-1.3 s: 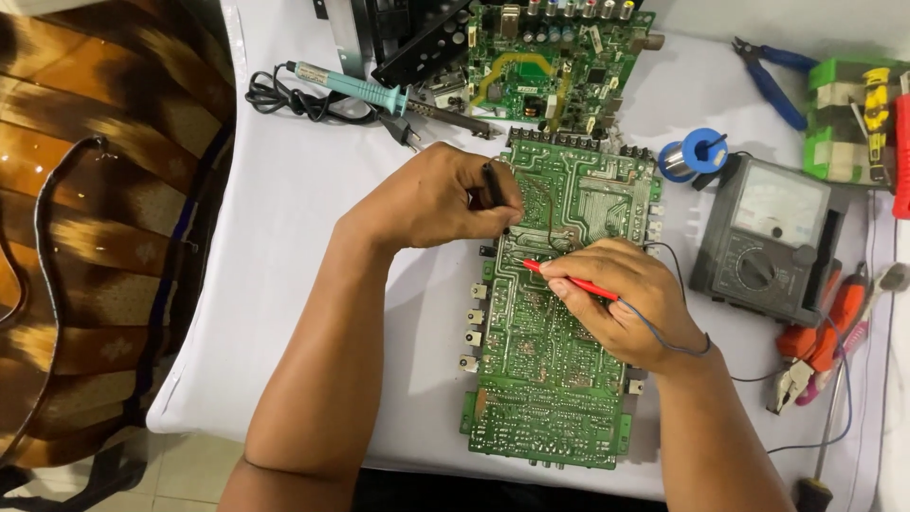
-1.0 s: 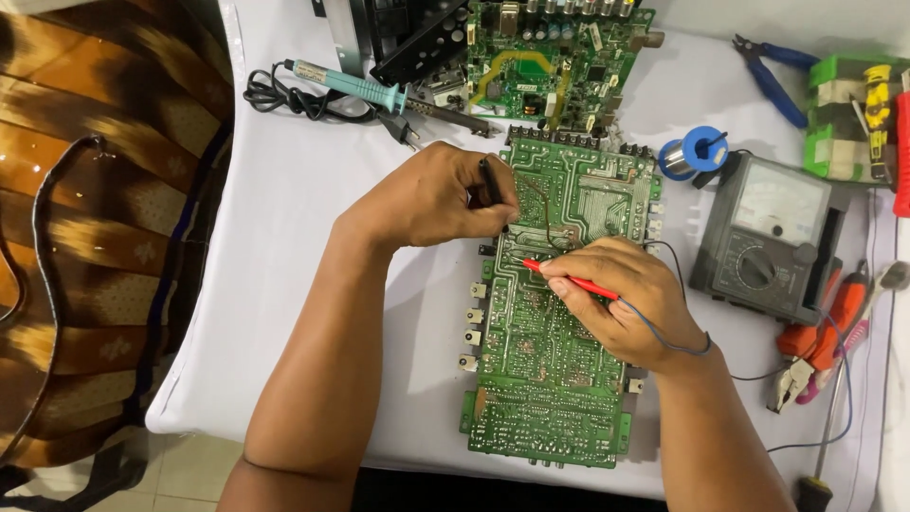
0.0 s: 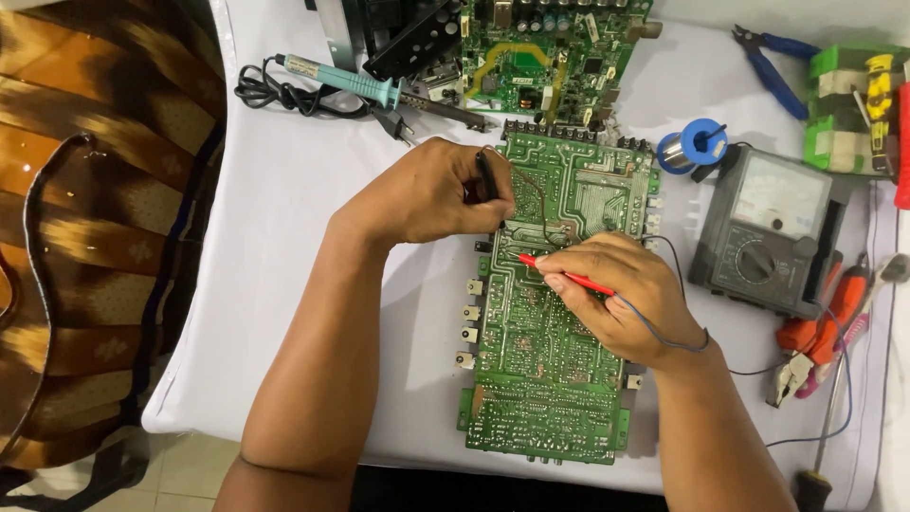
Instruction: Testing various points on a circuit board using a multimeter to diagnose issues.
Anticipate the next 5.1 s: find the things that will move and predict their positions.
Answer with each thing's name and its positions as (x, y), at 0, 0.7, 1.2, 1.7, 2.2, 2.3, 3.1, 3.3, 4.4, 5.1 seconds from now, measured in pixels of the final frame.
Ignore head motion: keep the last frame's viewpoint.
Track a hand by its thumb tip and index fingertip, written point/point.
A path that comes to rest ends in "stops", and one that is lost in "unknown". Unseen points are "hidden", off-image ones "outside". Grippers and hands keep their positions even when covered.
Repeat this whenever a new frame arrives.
left hand: (502, 214)/(510, 209) (505, 219)/(507, 206) (500, 218)/(502, 210) (507, 217)/(507, 207) (507, 230)/(512, 217) (506, 229)/(512, 220) (505, 232)/(513, 219) (506, 232)/(514, 219) (500, 234)/(507, 227) (517, 234)/(511, 223)

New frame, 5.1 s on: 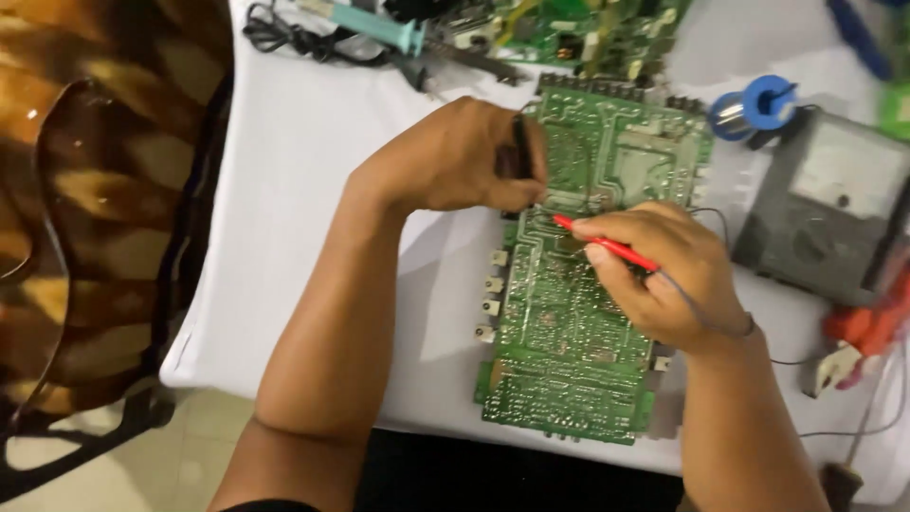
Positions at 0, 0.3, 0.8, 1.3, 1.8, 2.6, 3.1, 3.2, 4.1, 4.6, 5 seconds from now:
red multimeter probe: (606, 243) (604, 256) (611, 271) (601, 276) (600, 276) (590, 274) stops
black multimeter probe: (525, 155) (525, 152) (519, 161) (518, 182) stops
left hand: (547, 202)/(540, 190) (537, 195)/(532, 190) (546, 210)/(532, 205) (533, 227)/(528, 225) (528, 230)/(527, 230) (530, 230)/(529, 229) (530, 232)/(528, 232) (532, 233)/(527, 228) (529, 232)/(529, 225) (532, 234)/(526, 223) (519, 225)/(527, 232)
right hand: (592, 245)/(579, 233) (588, 258)/(576, 244) (589, 267)/(581, 262) (580, 273)/(569, 267) (578, 274)/(570, 269) (573, 273)/(562, 267) (573, 270)/(561, 265) (574, 271)/(562, 266) (571, 272)/(561, 262) (574, 270)/(561, 264) (570, 273)/(553, 266)

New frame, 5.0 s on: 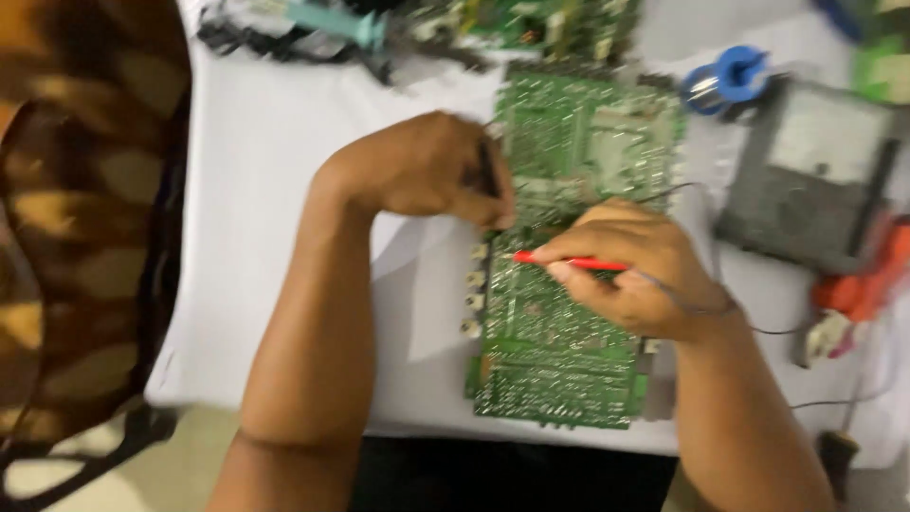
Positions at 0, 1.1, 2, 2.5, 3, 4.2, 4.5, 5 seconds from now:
red multimeter probe: (570, 262) (575, 254) (574, 255) (574, 253) (576, 257) (576, 280) stops
black multimeter probe: (488, 176) (491, 185) (486, 184) (486, 182) (489, 187) (494, 208) stops
left hand: (497, 216)/(506, 223) (504, 228)/(503, 228) (508, 233)/(503, 226) (507, 232)/(498, 229) (503, 231)/(505, 225) (511, 250)/(498, 255) (510, 250)/(493, 258) (509, 246)/(480, 256)
right hand: (551, 263)/(533, 256) (558, 256)/(545, 251) (558, 258)/(545, 249) (560, 257)/(546, 249) (558, 263)/(544, 249) (560, 285)/(544, 282) (555, 282)/(541, 280) (554, 281)/(540, 279)

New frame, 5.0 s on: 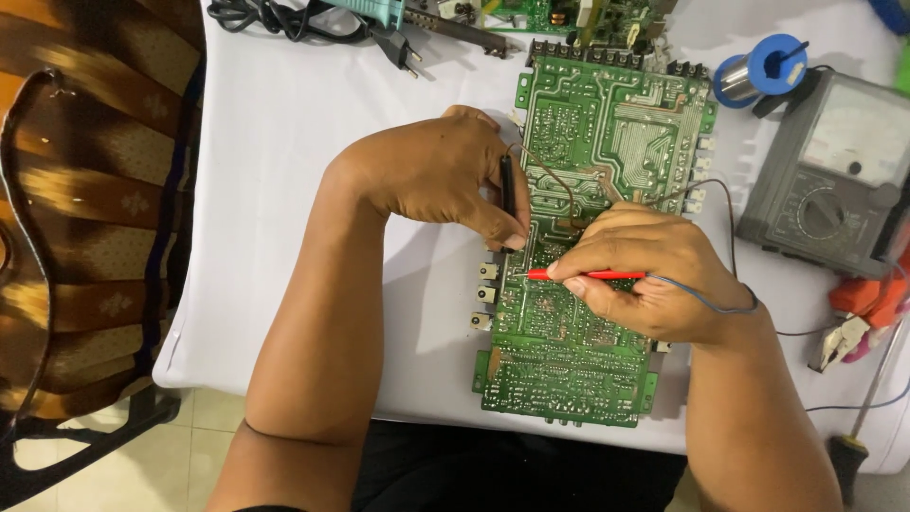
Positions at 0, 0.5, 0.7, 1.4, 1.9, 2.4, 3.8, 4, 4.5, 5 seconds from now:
red multimeter probe: (586, 274) (586, 274) (586, 273) (587, 274) (587, 274) (588, 267) (594, 281) (593, 285) (589, 290) (582, 294)
black multimeter probe: (508, 199) (506, 198) (505, 196) (506, 197) (507, 199) (509, 205) (509, 206) (508, 214) (510, 227) (508, 227)
left hand: (523, 240)/(493, 249) (523, 244)/(509, 248) (523, 243)/(509, 247) (525, 242)/(513, 248) (523, 241)/(507, 250) (523, 250)/(512, 253) (526, 252)/(509, 254) (525, 262)/(515, 260) (521, 273)/(510, 275) (523, 274)/(512, 276)
right hand: (568, 276)/(554, 274) (567, 277)/(552, 274) (567, 275)/(554, 273) (567, 277)/(554, 272) (568, 278)/(554, 272) (570, 271)/(557, 266) (575, 285)/(558, 281) (575, 291)/(557, 289) (573, 294)/(556, 293) (568, 301)/(549, 299)

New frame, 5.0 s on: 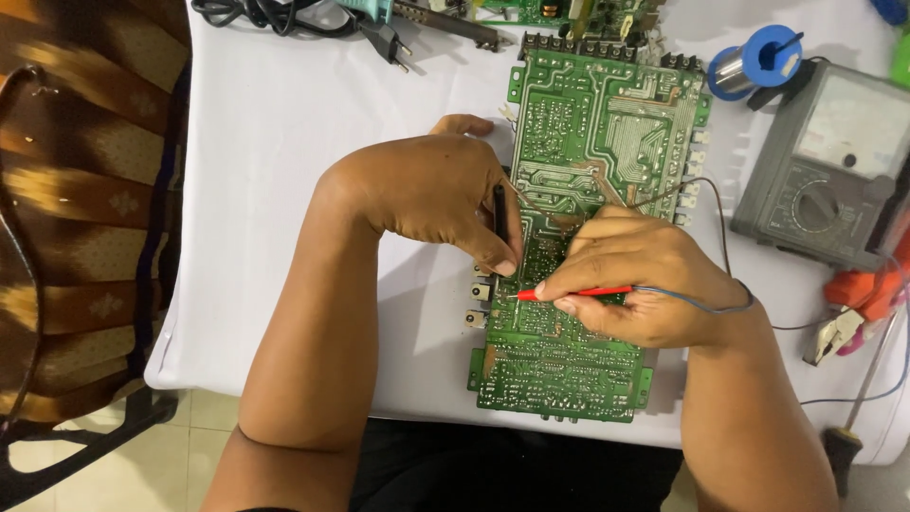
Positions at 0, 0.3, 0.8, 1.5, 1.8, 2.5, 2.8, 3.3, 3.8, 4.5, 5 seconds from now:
red multimeter probe: (576, 292) (575, 292) (574, 290) (576, 291) (579, 283) (575, 286) (575, 286) (579, 303) (619, 268) (638, 245) (641, 243)
black multimeter probe: (500, 225) (500, 225) (499, 225) (500, 223) (499, 229) (500, 234) (501, 234) (502, 247) (492, 206) (489, 147) (527, 176)
left hand: (516, 272)/(505, 273) (516, 270)/(498, 274) (514, 271)/(502, 277) (518, 271)/(498, 277) (509, 276)/(500, 278) (509, 275)/(493, 287) (509, 277)/(497, 287) (513, 293)/(504, 295) (511, 253)/(505, 252) (525, 185)/(483, 209) (539, 213)/(550, 204)
right hand: (562, 298)/(542, 296) (559, 298)/(539, 295) (559, 295)/(538, 295) (560, 296)/(540, 296) (560, 285)/(544, 282) (559, 290)/(543, 289) (560, 292)/(542, 287) (566, 311)/(546, 312) (593, 268)/(584, 270) (609, 245)/(602, 245) (609, 245)/(603, 240)

